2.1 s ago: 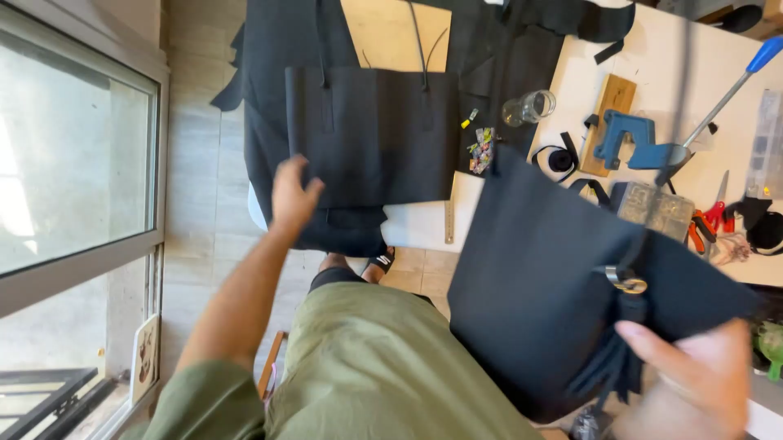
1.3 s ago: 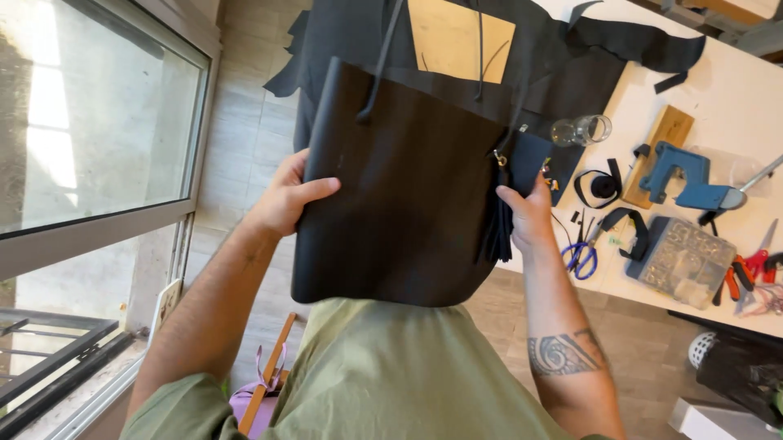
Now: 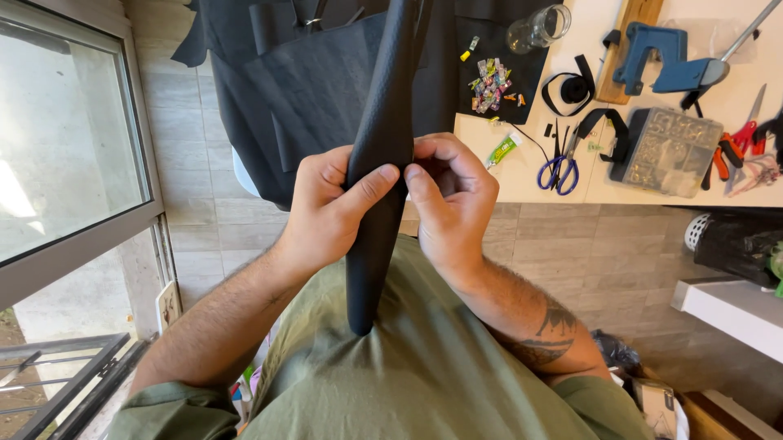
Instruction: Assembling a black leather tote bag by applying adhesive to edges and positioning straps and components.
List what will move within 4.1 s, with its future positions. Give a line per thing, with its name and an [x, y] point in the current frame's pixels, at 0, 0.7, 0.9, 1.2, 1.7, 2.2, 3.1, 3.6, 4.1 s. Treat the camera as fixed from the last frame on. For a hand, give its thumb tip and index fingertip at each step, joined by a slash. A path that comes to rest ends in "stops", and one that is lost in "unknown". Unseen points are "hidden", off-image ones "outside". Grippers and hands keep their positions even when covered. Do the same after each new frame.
black leather tote panel with strap and tassel: [382, 165] [359, 193] [358, 214] [348, 228] [347, 246] [354, 248] [375, 246] [389, 234] [364, 247]
left hand: [388, 167]/[381, 191] [382, 187]/[386, 196] [362, 213]/[368, 225] [377, 253]/[377, 259] [358, 264]/[373, 254] [387, 289]/[382, 260] [381, 292]/[385, 233] [372, 275]/[366, 219] [315, 225]/[314, 194]
right hand: [407, 161]/[414, 152] [407, 188]/[395, 184] [406, 220]/[391, 209] [417, 238]/[397, 225] [427, 252]/[412, 242] [427, 257]/[418, 249] [523, 263]/[510, 250] [454, 255]/[449, 232] [437, 230]/[435, 229]

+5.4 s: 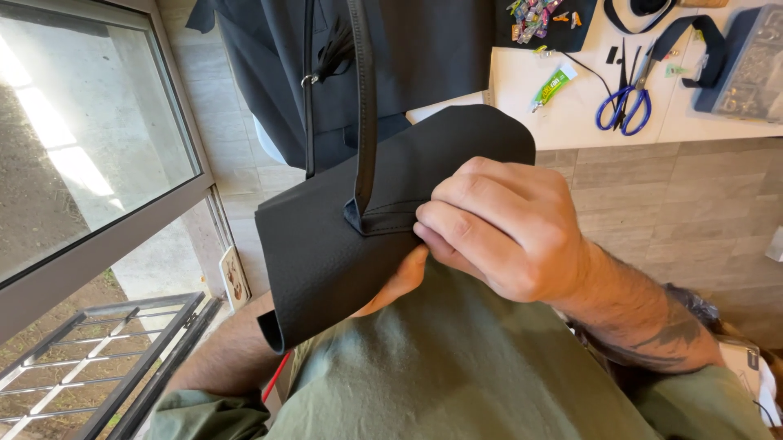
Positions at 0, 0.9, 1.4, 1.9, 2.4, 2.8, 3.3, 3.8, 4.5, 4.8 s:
black leather tote panel with strap and tassel: [385, 214] [388, 205] [373, 215] [325, 155] [285, 115] [323, 143] [321, 143] [347, 159] [329, 156] [347, 154]
left hand: [357, 153]/[369, 138] [381, 194]/[403, 180] [386, 205]/[402, 188] [371, 182]/[365, 167] [324, 130]/[267, 110] [358, 154]/[305, 135] [363, 159]/[333, 160] [398, 186]/[370, 176] [386, 180]/[344, 184] [392, 183]/[358, 180]
right hand: [418, 224]/[432, 211] [449, 203]/[451, 208] [462, 192]/[456, 193] [470, 199]/[456, 201] [386, 165]/[380, 130] [387, 150]/[382, 136] [402, 162]/[389, 145] [403, 140]/[400, 138] [427, 159]/[416, 158] [446, 153]/[423, 154]

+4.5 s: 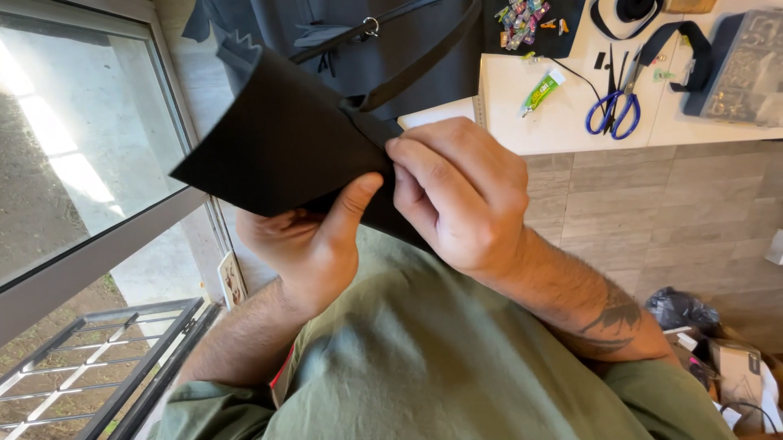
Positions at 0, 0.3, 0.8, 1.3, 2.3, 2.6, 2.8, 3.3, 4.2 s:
black leather tote panel with strap and tassel: [312, 147] [330, 145] [322, 144] [327, 124] [325, 126] [367, 136] [426, 180] [496, 241] [549, 427]
left hand: [372, 174]/[329, 177] [378, 177]/[343, 173] [367, 160]/[319, 144] [369, 150]/[307, 119] [354, 147]/[304, 126] [373, 141]/[319, 87] [411, 165]/[373, 122] [493, 245]/[465, 204] [584, 433]/[591, 422]
right hand: [406, 147]/[396, 147] [426, 142]/[403, 144] [431, 155]/[426, 150] [435, 151]/[432, 145] [472, 132]/[468, 129] [518, 182]/[513, 160] [546, 224]/[558, 174] [596, 311]/[594, 256] outside/[536, 404]

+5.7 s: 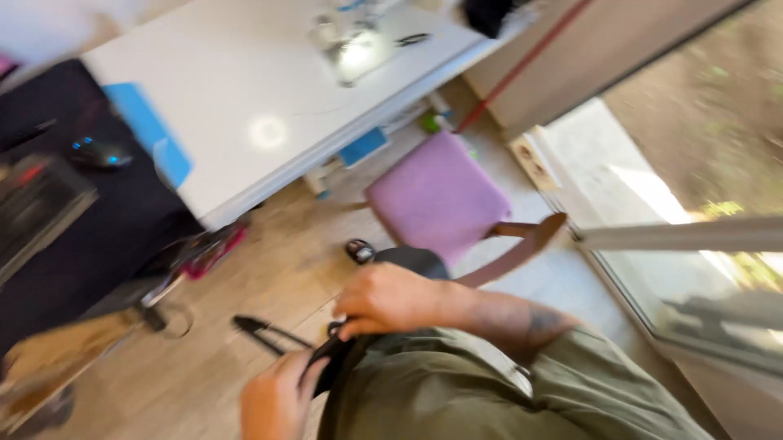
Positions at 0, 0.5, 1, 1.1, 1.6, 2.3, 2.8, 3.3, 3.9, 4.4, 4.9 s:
black leather tote panel with strap and tassel: [330, 364] [327, 276] [324, 210] [312, 216] [211, 286] outside outside [269, 398] [176, 398] [171, 405] [173, 399]
small black thread snips: [412, 39] [412, 39] [419, 55] [425, 58] [232, 171] outside [181, 432] [262, 332] [208, 319] [207, 349] [209, 352]
right hand: [341, 339]/[340, 318] [401, 66]/[412, 41] [423, 60]/[426, 57] [429, 64]/[431, 60] [234, 199]/[245, 186] outside/[131, 424] outside/[223, 419] [280, 359]/[270, 338] [226, 320]/[207, 295] [228, 348]/[215, 322] [231, 355]/[223, 326]

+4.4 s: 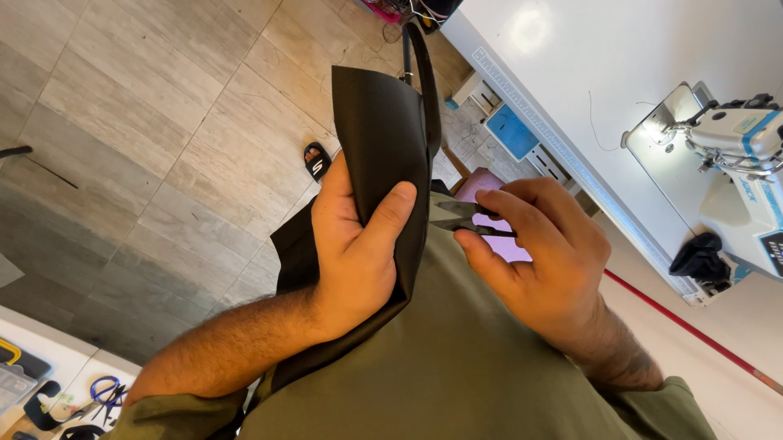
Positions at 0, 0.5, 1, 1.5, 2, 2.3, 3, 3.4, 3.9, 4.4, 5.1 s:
black leather tote panel with strap and tassel: [385, 183] [389, 179] [400, 181] [401, 182] [404, 179] [406, 176] [405, 176] [404, 179] [410, 189] [409, 196] [423, 204]
small black thread snips: [471, 219] [476, 230] [487, 224] [477, 234] [481, 224] [480, 228] [481, 225] [483, 224] [485, 238] [491, 243] [511, 266]
left hand: [404, 182]/[399, 159] [410, 182]/[403, 148] [419, 184]/[418, 154] [422, 185]/[416, 164] [423, 184]/[418, 156] [424, 184]/[422, 162] [424, 182]/[420, 162] [422, 185]/[419, 159] [427, 195]/[426, 175] [425, 203]/[420, 171] [440, 211]/[436, 180]
right hand: [458, 225]/[483, 199] [469, 249]/[481, 211] [481, 237]/[498, 202] [475, 248]/[490, 215] [475, 238]/[495, 205] [477, 245]/[493, 208] [480, 240]/[497, 207] [480, 237]/[497, 206] [485, 247]/[496, 220] [483, 258]/[501, 222] [506, 283]/[518, 242]

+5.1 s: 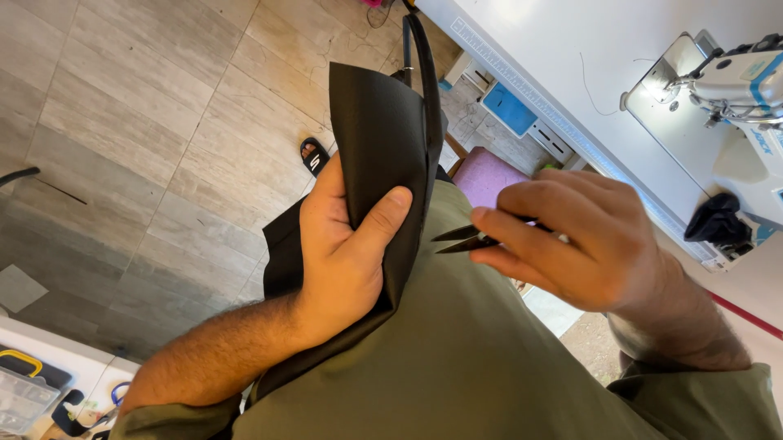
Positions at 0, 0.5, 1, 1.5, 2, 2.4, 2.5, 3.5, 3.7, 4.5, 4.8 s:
black leather tote panel with strap and tassel: [382, 181] [365, 157] [325, 135] [302, 158] [315, 133] [314, 129] [317, 129] [334, 127] [344, 130] [339, 120] [339, 118]
small black thread snips: [471, 237] [491, 207] [435, 194] [417, 180] [411, 184] [418, 183] [423, 185] [421, 193] [413, 194] [409, 186] [410, 174]
left hand: [399, 187]/[394, 155] [371, 170]/[358, 139] [370, 169]/[320, 110] [357, 183]/[331, 159] [344, 178]/[303, 146] [339, 171]/[306, 145] [337, 171]/[313, 148] [341, 169]/[323, 143] [349, 174]/[333, 150] [342, 162]/[326, 137] [342, 159]/[325, 137]
right hand: [474, 257]/[485, 212] [475, 217]/[466, 187] [364, 215]/[380, 153] [364, 200]/[355, 154] [355, 204]/[357, 179] [362, 196]/[362, 169] [364, 197]/[368, 171] [412, 210]/[407, 152] [404, 213]/[403, 158] [393, 201]/[399, 155] [398, 184]/[400, 145]

